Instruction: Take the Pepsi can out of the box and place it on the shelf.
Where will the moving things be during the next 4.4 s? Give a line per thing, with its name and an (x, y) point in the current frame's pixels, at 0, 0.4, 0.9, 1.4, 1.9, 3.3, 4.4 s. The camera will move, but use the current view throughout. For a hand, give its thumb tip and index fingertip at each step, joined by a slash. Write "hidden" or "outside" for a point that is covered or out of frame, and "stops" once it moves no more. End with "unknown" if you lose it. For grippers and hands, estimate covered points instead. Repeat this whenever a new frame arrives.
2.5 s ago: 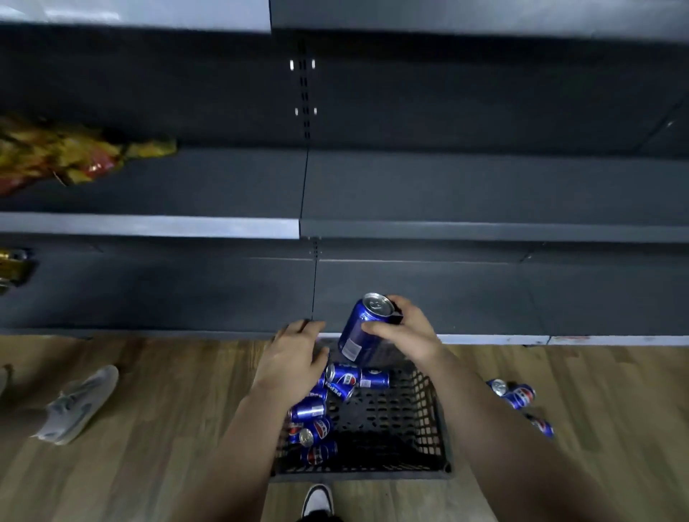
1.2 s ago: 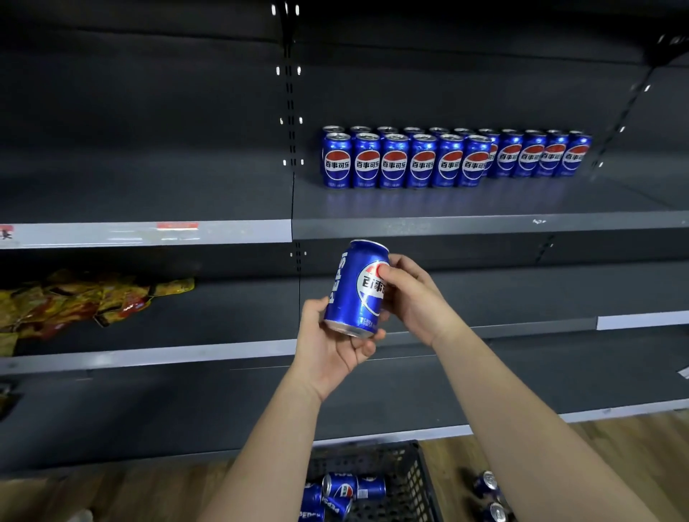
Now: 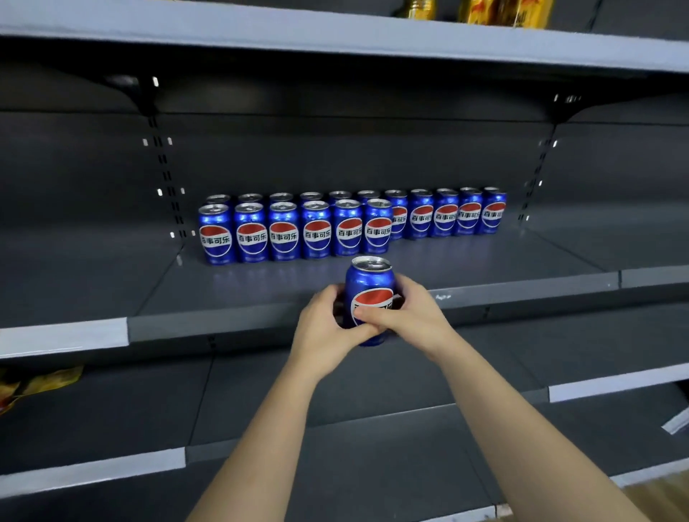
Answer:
blue Pepsi can: (370, 299) (455, 247) (456, 246) (431, 233) (417, 222) (414, 221) (368, 245)
left hand: (387, 331)/(361, 292) (398, 260)/(388, 256) (392, 264)/(377, 262) (389, 266)/(374, 266) (389, 266)/(375, 267) (384, 270)/(372, 265) (147, 512)/(155, 470)
right hand: (355, 314)/(365, 289) (431, 261)/(440, 244) (432, 270)/(449, 242) (413, 256)/(431, 233) (398, 247)/(419, 226) (404, 255)/(418, 237) (254, 489)/(260, 475)

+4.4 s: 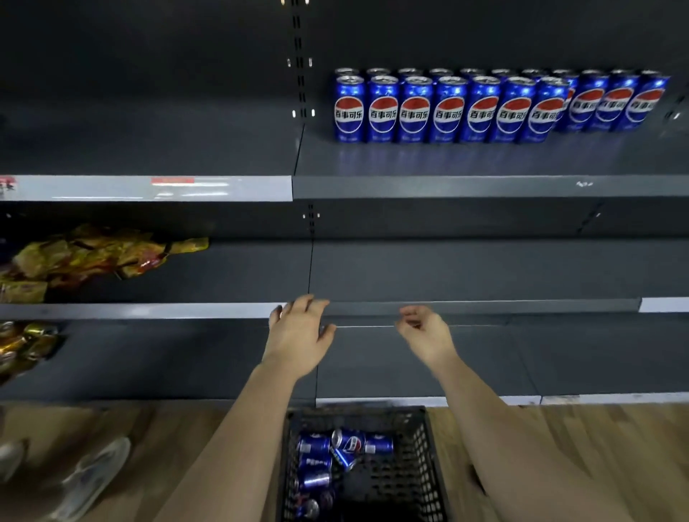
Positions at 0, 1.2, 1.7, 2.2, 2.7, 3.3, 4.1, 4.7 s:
blue Pepsi can: (378, 444) (378, 444) (373, 454) (370, 453) (376, 454) (379, 462) (387, 442) (403, 360)
left hand: (331, 320)/(327, 297) (333, 431)/(329, 406) (337, 452)/(335, 434) (339, 456)/(338, 439) (342, 460)/(340, 442) (339, 463)/(336, 446) (351, 437)/(348, 418) (393, 383)/(380, 343)
right hand: (399, 323)/(400, 315) (387, 447)/(390, 427) (379, 462)/(379, 449) (376, 458)/(378, 443) (381, 464)/(386, 444) (374, 471)/(390, 462) (383, 445)/(398, 433) (402, 372)/(416, 339)

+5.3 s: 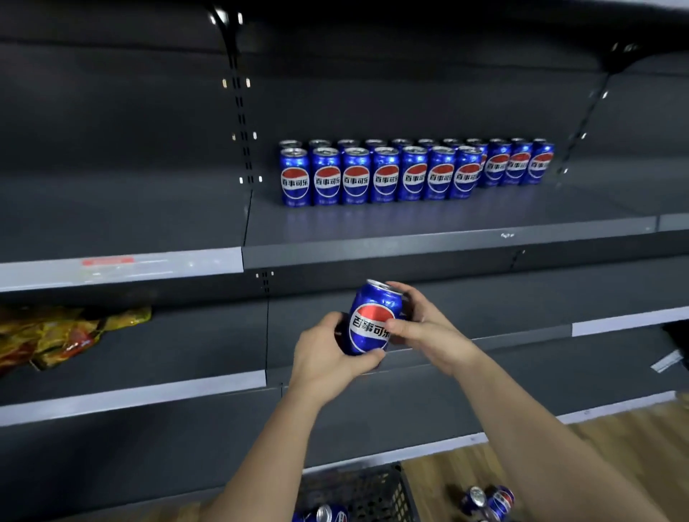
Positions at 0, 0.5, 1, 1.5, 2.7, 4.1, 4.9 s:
blue Pepsi can: (372, 317) (405, 262) (488, 197) (527, 185) (495, 170) stops
left hand: (384, 355)/(358, 332) (417, 297)/(383, 272) (445, 228)/(427, 212) (467, 206)/(452, 199) (475, 201)/(456, 200) (452, 220)/(439, 212) (297, 371)/(292, 348)
right hand: (380, 329)/(381, 291) (387, 280)/(401, 257) (471, 207)/(483, 193) (510, 193)/(520, 182) (481, 191)/(495, 172) (484, 194)/(497, 188) (368, 349)/(369, 338)

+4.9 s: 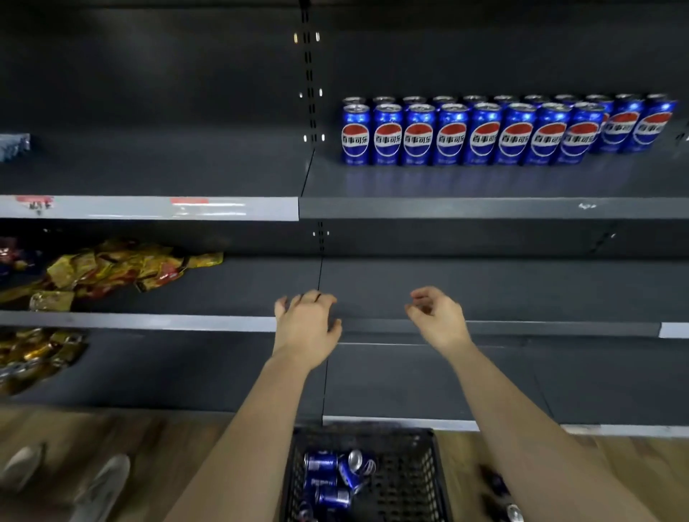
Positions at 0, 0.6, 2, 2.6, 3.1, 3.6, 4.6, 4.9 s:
blue Pepsi can: (333, 497) (333, 497) (333, 497) (331, 501) (331, 503) (339, 496) (331, 342) (350, 319)
left hand: (338, 315)/(335, 295) (350, 414)/(344, 389) (283, 476)/(281, 462) (292, 493)/(289, 477) (290, 497)/(288, 481) (295, 486)/(294, 476) (341, 316)/(312, 277) (370, 291)/(337, 249)
right hand: (409, 306)/(411, 297) (426, 417)/(426, 408) (343, 496)/(344, 480) (340, 508)/(341, 485) (335, 521)/(342, 493) (342, 515)/(348, 485) (335, 363)/(325, 347) (343, 342)/(359, 301)

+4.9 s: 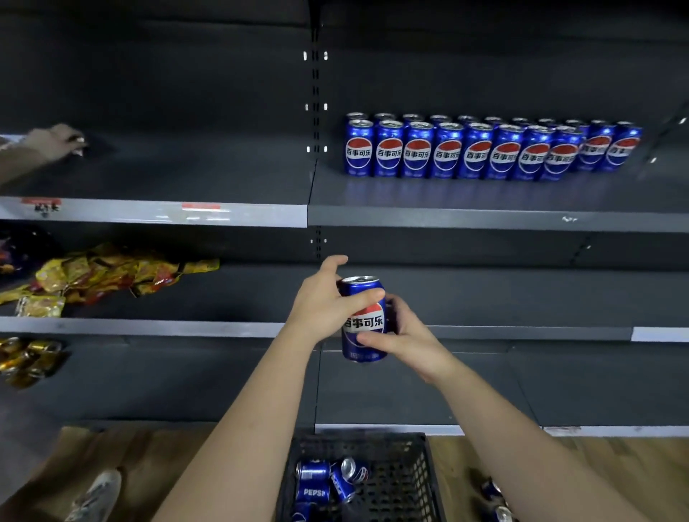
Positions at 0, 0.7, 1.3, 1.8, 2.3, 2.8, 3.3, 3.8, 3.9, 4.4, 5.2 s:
blue Pepsi can: (363, 319) (548, 212) (625, 174) (608, 170) (599, 163) (589, 160) (585, 156) (582, 156) (581, 157) (576, 159) (576, 159)
left hand: (382, 292)/(348, 254) (547, 210)/(509, 192) (557, 204)/(536, 193) (540, 199)/(532, 191) (540, 200)/(526, 205) (539, 200)/(527, 206) (538, 201)/(527, 207) (543, 198)/(529, 204) (543, 198)/(529, 203) (541, 204)/(529, 197) (396, 353)/(388, 331)
right hand: (358, 340)/(368, 302) (538, 228)/(545, 202) (609, 187)/(625, 164) (595, 186)/(620, 164) (584, 183)/(612, 154) (586, 183)/(603, 176) (580, 185)/(586, 188) (578, 185)/(586, 183) (577, 187)/(585, 184) (588, 197)/(590, 198) (458, 350)/(457, 337)

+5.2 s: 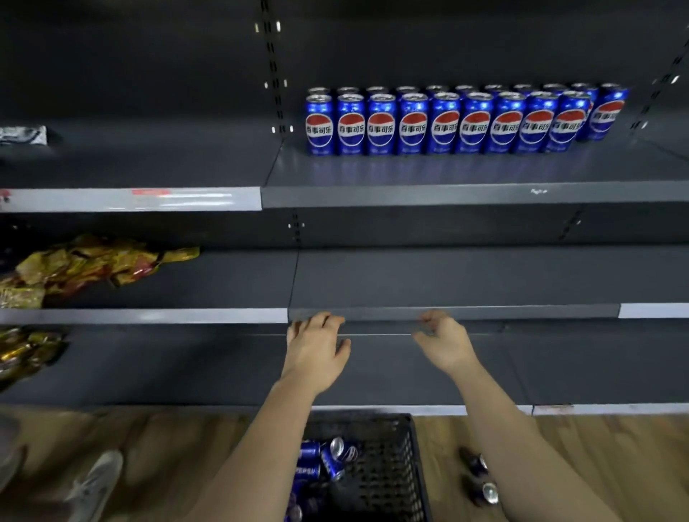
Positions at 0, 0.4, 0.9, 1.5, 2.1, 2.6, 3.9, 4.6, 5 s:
blue Pepsi can: hidden (301, 516) (301, 516) (301, 516) (301, 516) (301, 517) (304, 472) (291, 311) (362, 252)
left hand: (347, 335)/(343, 313) (308, 398)/(303, 371) (291, 470)/(287, 441) (277, 477)/(274, 458) (284, 491)/(282, 472) (282, 495)/(279, 477) (281, 463)/(281, 440) (297, 318)/(304, 279) (361, 254)/(366, 215)
right hand: (417, 331)/(419, 318) (392, 406)/(390, 396) (383, 470)/(380, 454) (334, 498)/(332, 478) (323, 512)/(320, 492) outside/(312, 496) (314, 485)/(322, 478) (320, 344)/(328, 329) (375, 292)/(390, 273)

